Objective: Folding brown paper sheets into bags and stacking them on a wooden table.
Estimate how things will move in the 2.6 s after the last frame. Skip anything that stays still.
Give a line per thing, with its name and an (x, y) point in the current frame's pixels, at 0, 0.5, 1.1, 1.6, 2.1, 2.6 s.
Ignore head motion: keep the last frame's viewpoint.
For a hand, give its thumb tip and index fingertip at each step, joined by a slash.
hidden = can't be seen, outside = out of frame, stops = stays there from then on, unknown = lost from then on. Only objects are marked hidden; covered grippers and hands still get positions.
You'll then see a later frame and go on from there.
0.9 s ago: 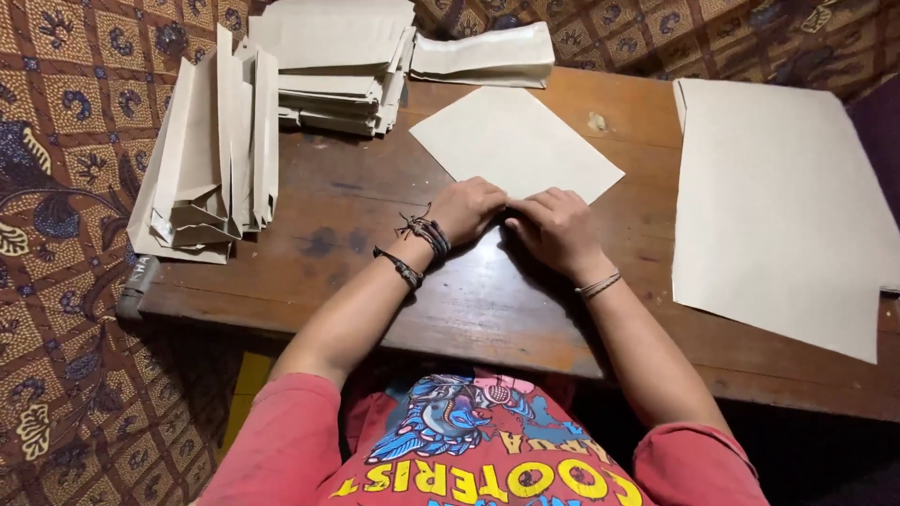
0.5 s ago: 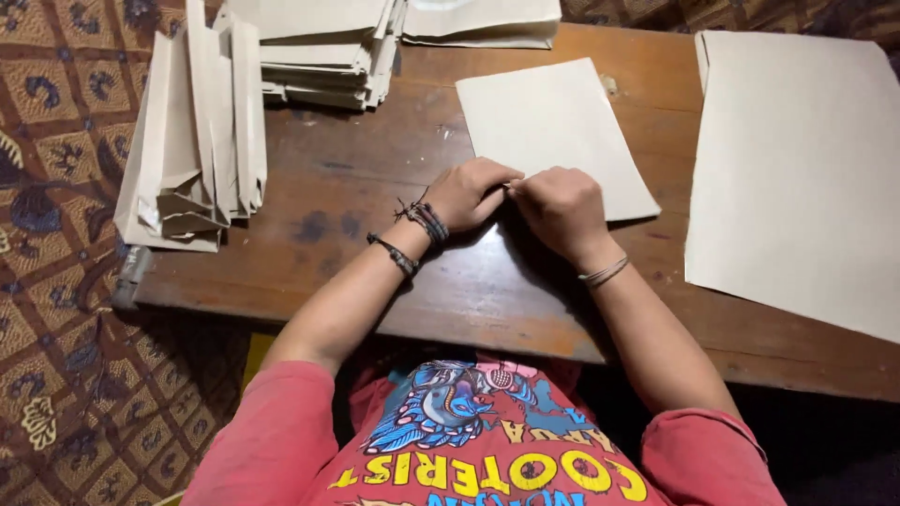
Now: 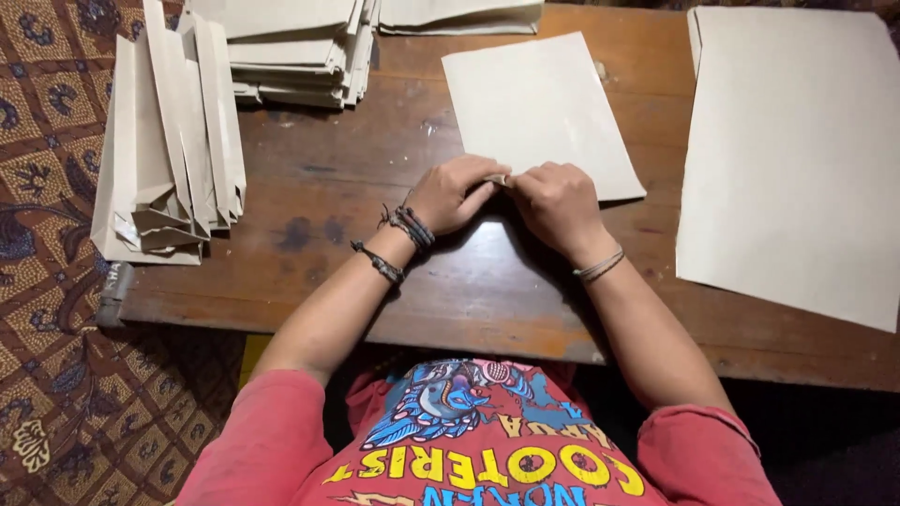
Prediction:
left hand: (492, 186)/(507, 173) (492, 185)/(497, 186) (485, 180)/(490, 173) (481, 173)/(482, 171) (487, 176)/(486, 169) (489, 167)/(490, 171)
right hand: (514, 188)/(519, 195) (504, 189)/(510, 193) (500, 176)/(506, 180) (509, 179)/(511, 181) (516, 180)/(520, 184) (526, 178)/(527, 193)

